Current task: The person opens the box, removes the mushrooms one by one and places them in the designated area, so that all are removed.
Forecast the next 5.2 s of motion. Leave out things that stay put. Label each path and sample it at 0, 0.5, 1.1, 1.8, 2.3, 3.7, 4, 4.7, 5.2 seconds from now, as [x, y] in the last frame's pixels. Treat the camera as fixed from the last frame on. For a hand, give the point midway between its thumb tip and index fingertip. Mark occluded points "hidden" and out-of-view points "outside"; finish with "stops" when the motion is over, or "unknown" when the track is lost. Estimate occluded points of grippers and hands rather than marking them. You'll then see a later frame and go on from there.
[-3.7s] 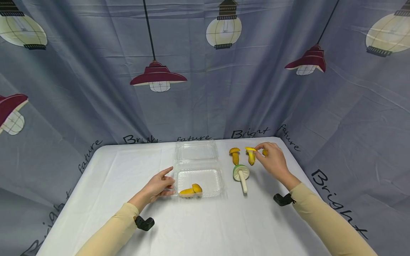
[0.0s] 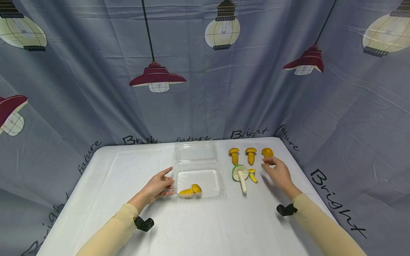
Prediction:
plump orange-yellow mushroom: [191, 191] [191, 191] [191, 191] [191, 191] [190, 191] [192, 187] [199, 174] [234, 158] [256, 162]
right hand: [268, 163] [260, 155] [225, 160] [202, 179] [198, 187] [200, 185] [206, 173] [241, 156] [263, 159]

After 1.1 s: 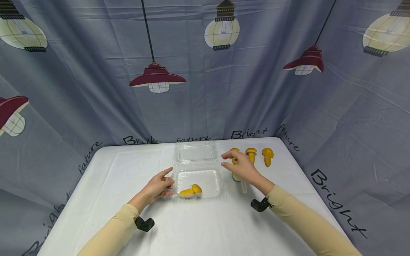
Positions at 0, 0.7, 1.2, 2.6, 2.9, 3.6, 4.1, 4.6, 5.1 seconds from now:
plump orange-yellow mushroom: [191, 191] [191, 191] [190, 191] [192, 188] [199, 175] [234, 159] [256, 162] [269, 169] [277, 175]
right hand: [225, 160] [202, 179] [198, 187] [199, 185] [206, 173] [241, 157] [263, 159] [274, 164] [279, 171]

